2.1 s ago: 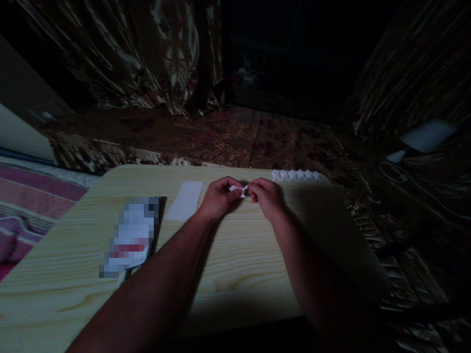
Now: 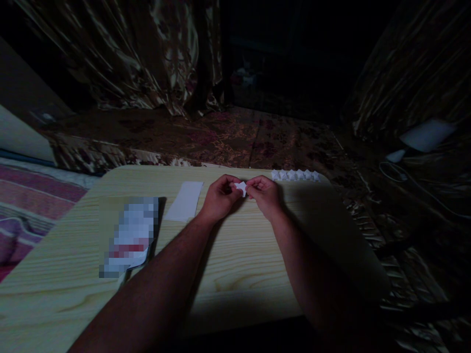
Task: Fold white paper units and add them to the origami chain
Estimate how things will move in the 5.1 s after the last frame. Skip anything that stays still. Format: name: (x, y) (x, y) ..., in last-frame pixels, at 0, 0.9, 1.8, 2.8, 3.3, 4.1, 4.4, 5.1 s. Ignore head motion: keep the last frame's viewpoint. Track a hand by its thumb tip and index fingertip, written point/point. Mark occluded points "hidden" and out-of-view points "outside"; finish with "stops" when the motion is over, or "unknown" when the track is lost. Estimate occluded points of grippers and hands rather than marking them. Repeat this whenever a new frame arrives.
left hand: (245, 191)/(241, 183) (243, 190)/(241, 184) (239, 185)/(238, 178) (234, 182)/(235, 182) (233, 181)/(231, 176) (241, 185)/(239, 189) (241, 189)/(239, 192) (240, 185)/(237, 187)

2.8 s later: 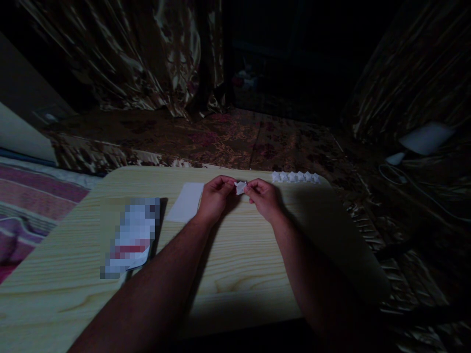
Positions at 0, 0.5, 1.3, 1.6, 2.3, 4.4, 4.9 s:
small white folded origami unit: (241, 187) (241, 185) (243, 188) (243, 190) (242, 187) hidden (332, 186)
left hand: (235, 183)/(236, 183) (234, 182)/(232, 177) (242, 187)/(240, 191) (242, 190)/(240, 193) (240, 187)/(238, 188) (251, 193)/(247, 193) (250, 193)/(246, 193)
right hand: (245, 188)/(247, 189) (247, 185)/(248, 188) (251, 184)/(249, 185) stops

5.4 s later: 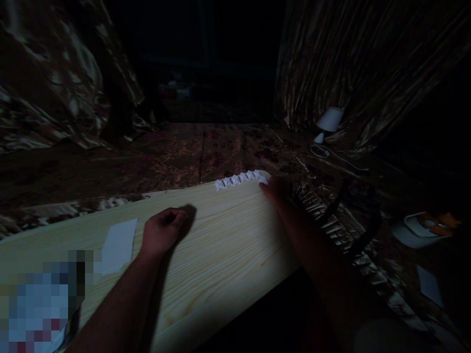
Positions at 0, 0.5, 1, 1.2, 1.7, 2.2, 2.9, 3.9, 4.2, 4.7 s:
left hand: (186, 213)/(185, 215) (186, 213)/(185, 215) (186, 214)/(185, 214) (186, 214)/(185, 214) (188, 216)/(188, 216) (185, 217)/(187, 217) (162, 221)/(163, 222) (124, 239)/(117, 230) stops

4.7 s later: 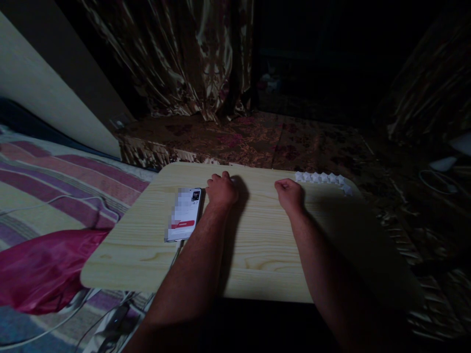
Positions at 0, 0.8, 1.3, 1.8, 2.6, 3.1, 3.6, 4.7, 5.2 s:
white rectangular paper sheet: hidden hidden (231, 173) (230, 185) (268, 182) (268, 193) (266, 187) (263, 193) (262, 195)
left hand: (231, 187)/(228, 177) (233, 184)/(228, 174) (234, 178)/(227, 167) (245, 176)/(242, 167) (268, 186)/(265, 175) (258, 178)/(258, 174) (257, 177)/(257, 170) (255, 177)/(252, 172) (256, 174)/(256, 180)

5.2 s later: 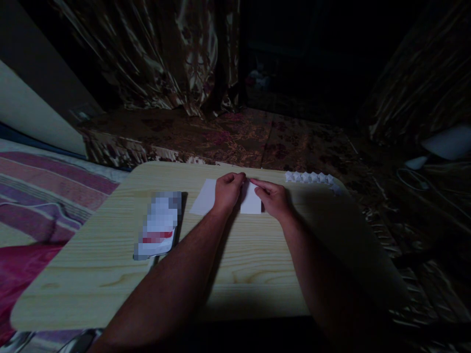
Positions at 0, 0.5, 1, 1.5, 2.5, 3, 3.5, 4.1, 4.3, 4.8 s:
white rectangular paper sheet: (251, 198) (254, 197) (254, 192) (254, 191) (257, 191) stops
left hand: (244, 176)/(245, 182) (254, 181)/(252, 179) (253, 182)/(251, 180) (257, 184)/(251, 173) (262, 189)/(258, 180) (262, 189)/(259, 181) (261, 187)/(259, 182) stops
right hand: (257, 189)/(252, 180) (260, 186)/(254, 178) (259, 184)/(256, 178) (259, 185)/(257, 178) (262, 183)/(261, 179) (262, 183)/(263, 181) (262, 182)/(264, 182) (262, 182)/(264, 184) stops

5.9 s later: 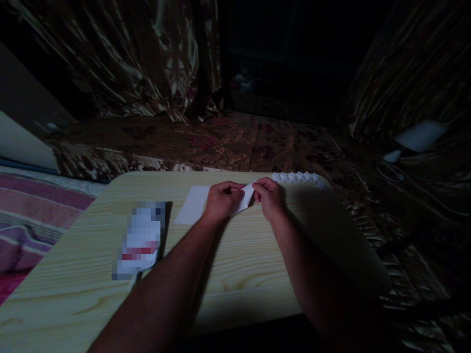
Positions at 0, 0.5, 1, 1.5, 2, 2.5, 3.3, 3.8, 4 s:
white rectangular paper sheet: (246, 196) (244, 197) (241, 197) (240, 197) (239, 195) (236, 193) (241, 196) (240, 200) (239, 201)
left hand: (245, 192)/(244, 188) (243, 191)/(243, 187) (241, 190)/(240, 186) (239, 189)/(238, 186) (237, 188)/(235, 184) (231, 185)/(229, 182) (240, 192)/(238, 185) stops
right hand: (254, 183)/(256, 186) (252, 183)/(253, 187) (246, 186)/(248, 189) (245, 189)/(247, 194) (242, 191)/(244, 198) (242, 191)/(244, 201) (247, 190)/(249, 192) (247, 192)/(245, 189) (247, 192)/(244, 189)

